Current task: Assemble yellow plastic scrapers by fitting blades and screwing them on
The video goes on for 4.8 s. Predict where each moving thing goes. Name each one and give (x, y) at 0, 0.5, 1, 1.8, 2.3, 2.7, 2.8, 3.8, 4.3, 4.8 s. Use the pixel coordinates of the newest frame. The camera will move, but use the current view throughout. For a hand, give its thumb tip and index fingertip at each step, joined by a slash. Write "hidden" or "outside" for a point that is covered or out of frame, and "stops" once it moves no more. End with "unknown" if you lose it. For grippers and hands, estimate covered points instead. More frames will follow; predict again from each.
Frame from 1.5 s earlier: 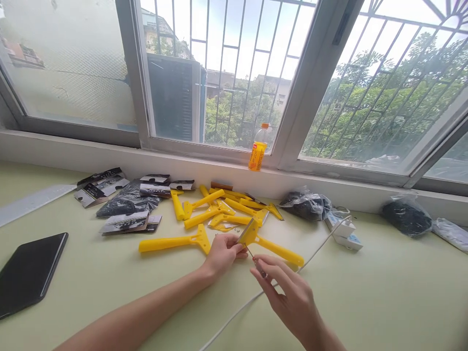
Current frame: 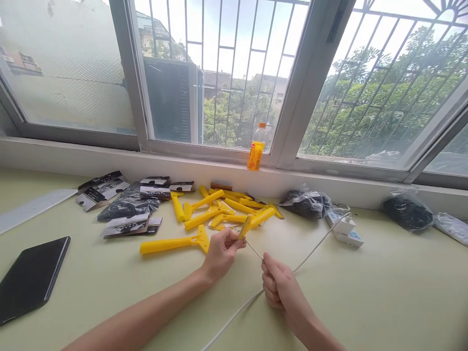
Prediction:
yellow plastic scraper with blade: (256, 220) (256, 222) (258, 221) (262, 223) (260, 226) (259, 227) (260, 227) (262, 230) (269, 231) (263, 230)
left hand: (247, 240)/(237, 244) (246, 241)/(240, 248) (246, 242)/(240, 252) (249, 243)/(238, 251) (248, 242)/(239, 247) (252, 247)/(244, 246) (252, 246)/(245, 245) (255, 256)/(252, 253) (256, 262)/(248, 265) (255, 261)/(247, 261)
right hand: (263, 251)/(269, 274) (259, 261)/(270, 276) (270, 244)/(271, 266) (261, 254)/(262, 268) (256, 259)/(254, 265) (262, 256)/(261, 267) (263, 255)/(262, 267) (263, 257)/(259, 265) (270, 260)/(262, 267) (271, 267)/(257, 258)

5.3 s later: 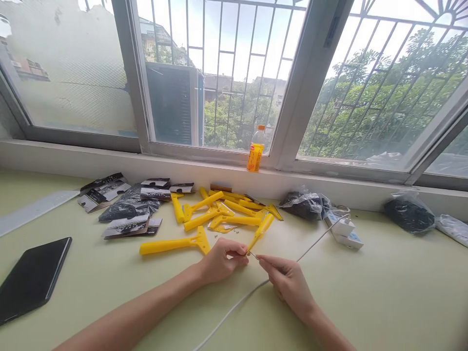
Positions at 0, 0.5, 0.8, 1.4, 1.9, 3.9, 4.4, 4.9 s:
yellow plastic scraper with blade: (260, 231) (263, 232) (264, 237) (257, 232) (254, 228) (251, 244) stops
small clear-handled screwdriver: (261, 260) (264, 262) (264, 261) (279, 249) (280, 255) (277, 244) (275, 246) (276, 247)
left hand: (252, 261)/(239, 266) (250, 259)/(241, 265) (250, 253)/(248, 255) (247, 245)/(242, 248) (240, 230)/(238, 235) unknown
right hand: (260, 260)/(254, 259) (263, 259)/(256, 261) (263, 254)/(256, 261) (280, 245)/(278, 255) (277, 247)/(279, 259) (272, 247)/(272, 253) stops

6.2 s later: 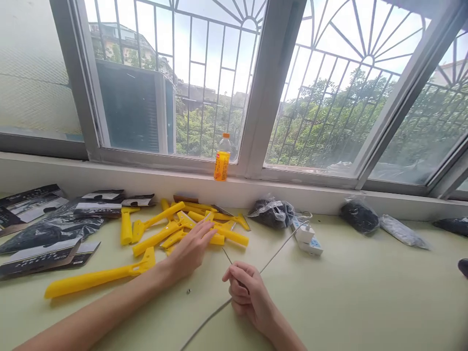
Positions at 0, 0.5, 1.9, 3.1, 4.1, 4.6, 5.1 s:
yellow plastic scraper with blade: (222, 231) (223, 244) stops
small clear-handled screwdriver: (233, 265) (231, 276) (211, 297) (210, 291) (209, 288) (195, 305) (195, 301)
left hand: (205, 242)/(219, 233) (188, 290)/(191, 282) (183, 284)/(187, 278) (186, 291)/(187, 281) (187, 293)/(189, 286) (185, 313)/(193, 311) (184, 305)/(190, 303)
right hand: (230, 266)/(228, 280) (229, 272)/(222, 274) (207, 296)/(207, 307) (208, 290)/(209, 299) (208, 287)/(209, 280) (203, 297)/(200, 290) (195, 306)/(198, 302)

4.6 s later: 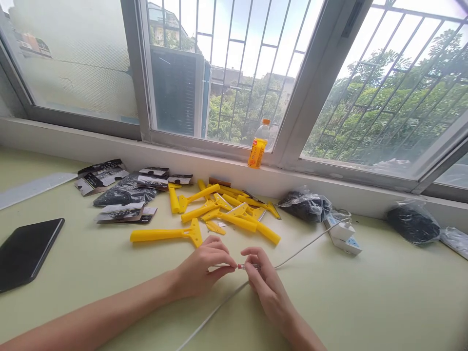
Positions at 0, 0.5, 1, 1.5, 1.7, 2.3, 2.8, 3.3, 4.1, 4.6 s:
small clear-handled screwdriver: (241, 266) (239, 264) (238, 264) (242, 253) (229, 255) (226, 252) (230, 247) (240, 268) stops
left hand: (233, 270)/(238, 271) (231, 264)/(235, 264) (228, 264)/(237, 265) (232, 274)/(233, 273) (235, 263)/(236, 258) (236, 261)/(235, 259) (233, 253)/(228, 254) (232, 269)/(233, 269) stops
right hand: (248, 261)/(243, 256) (240, 267)/(240, 265) (242, 268)/(239, 271) (250, 258)/(247, 260) (242, 261)/(239, 265) (238, 267)/(236, 261) (238, 275)/(230, 272) (241, 272)/(232, 271) (239, 272)/(234, 268) (241, 270)/(238, 270)

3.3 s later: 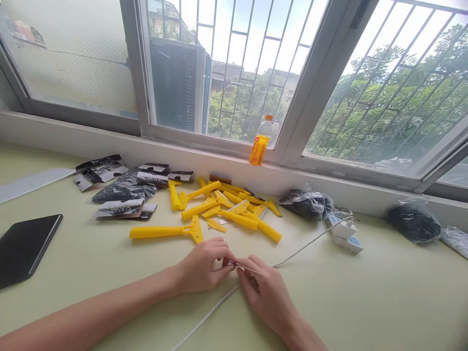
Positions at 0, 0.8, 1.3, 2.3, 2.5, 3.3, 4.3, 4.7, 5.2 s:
small clear-handled screwdriver: (241, 266) (240, 264) (243, 265) (235, 250) (234, 246) (237, 250) stops
left hand: (233, 268)/(234, 267) (235, 269)/(233, 267) (233, 268)/(231, 267) (228, 253)/(226, 257) (228, 252)/(227, 257) (228, 251)/(231, 255) (229, 253)/(228, 257) (228, 254)/(226, 257) (228, 255)/(224, 258)
right hand: (242, 270)/(233, 269) (240, 271)/(235, 266) (242, 268)/(240, 269) (261, 250)/(261, 251) (269, 246)/(268, 246) (268, 245)/(262, 247) (265, 246)/(261, 250) (264, 246)/(263, 250) (258, 248)/(258, 252)

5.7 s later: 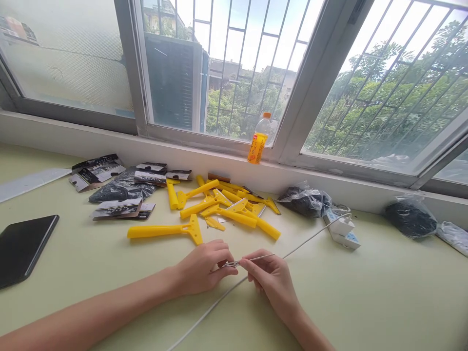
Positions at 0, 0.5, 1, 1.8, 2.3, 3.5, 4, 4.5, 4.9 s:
left hand: (235, 271)/(230, 271) (235, 267)/(231, 268) (236, 265)/(233, 265) (233, 258)/(231, 259) (234, 266)/(233, 265) (233, 259)/(229, 260) (234, 267)/(232, 268) (234, 267)/(233, 266) (232, 260)/(230, 259)
right hand: (242, 260)/(243, 266) (239, 265)/(239, 269) (243, 258)/(243, 264) (258, 244)/(259, 253) (240, 260)/(238, 266) (252, 250)/(249, 257) (238, 263)/(236, 267) (240, 263)/(238, 268) (253, 250)/(251, 257)

